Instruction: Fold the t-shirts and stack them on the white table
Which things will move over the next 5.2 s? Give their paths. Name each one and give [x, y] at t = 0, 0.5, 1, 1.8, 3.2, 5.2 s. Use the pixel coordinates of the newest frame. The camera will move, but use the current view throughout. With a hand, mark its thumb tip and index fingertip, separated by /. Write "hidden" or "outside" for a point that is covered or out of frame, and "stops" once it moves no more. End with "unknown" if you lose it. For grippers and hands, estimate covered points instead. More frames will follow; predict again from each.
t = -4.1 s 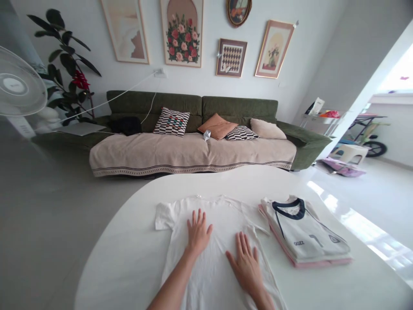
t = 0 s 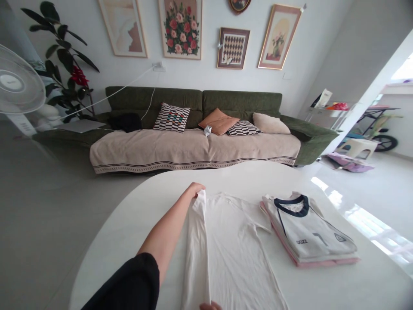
white t-shirt with blue print: hidden [229, 256] [226, 251] [218, 244] [226, 252] [214, 251]

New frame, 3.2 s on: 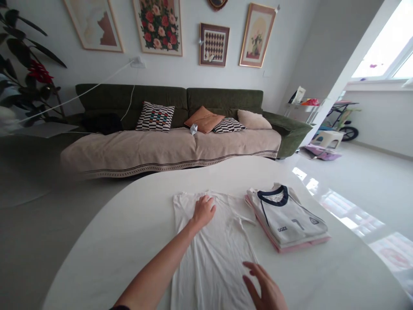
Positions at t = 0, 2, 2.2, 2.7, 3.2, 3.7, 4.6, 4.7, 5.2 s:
white t-shirt with blue print: [213, 250] [201, 250] [201, 248] [201, 242] [202, 250] [202, 250] [202, 250] [202, 250] outside
left hand: [216, 207]/[218, 202] [185, 206]/[186, 198] [186, 206]/[189, 200] [186, 207]/[187, 197] [201, 218]/[200, 206] outside/[205, 276] outside outside outside
right hand: [245, 282]/[240, 269] [225, 300]/[217, 294] [225, 220]/[219, 222] [213, 191]/[213, 192] [204, 210]/[205, 199] [217, 293]/[215, 293] outside/[219, 306] outside outside

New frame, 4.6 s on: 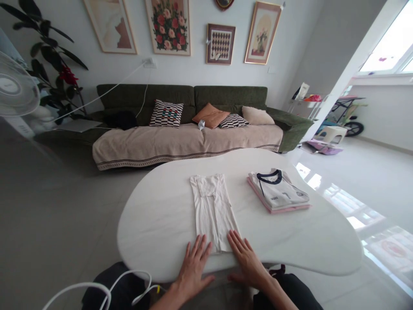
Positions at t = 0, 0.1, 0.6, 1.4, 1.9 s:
white t-shirt with blue print: [213, 212] [213, 212] [216, 238] [216, 218] [215, 217]
left hand: [212, 278]/[213, 244] [204, 275]/[213, 250] [200, 286]/[212, 282] [198, 197]/[198, 193] [205, 201]/[204, 193]
right hand: [231, 269]/[228, 235] [238, 268]/[229, 243] [251, 270]/[237, 272] [225, 194]/[221, 190] [228, 220]/[230, 208]

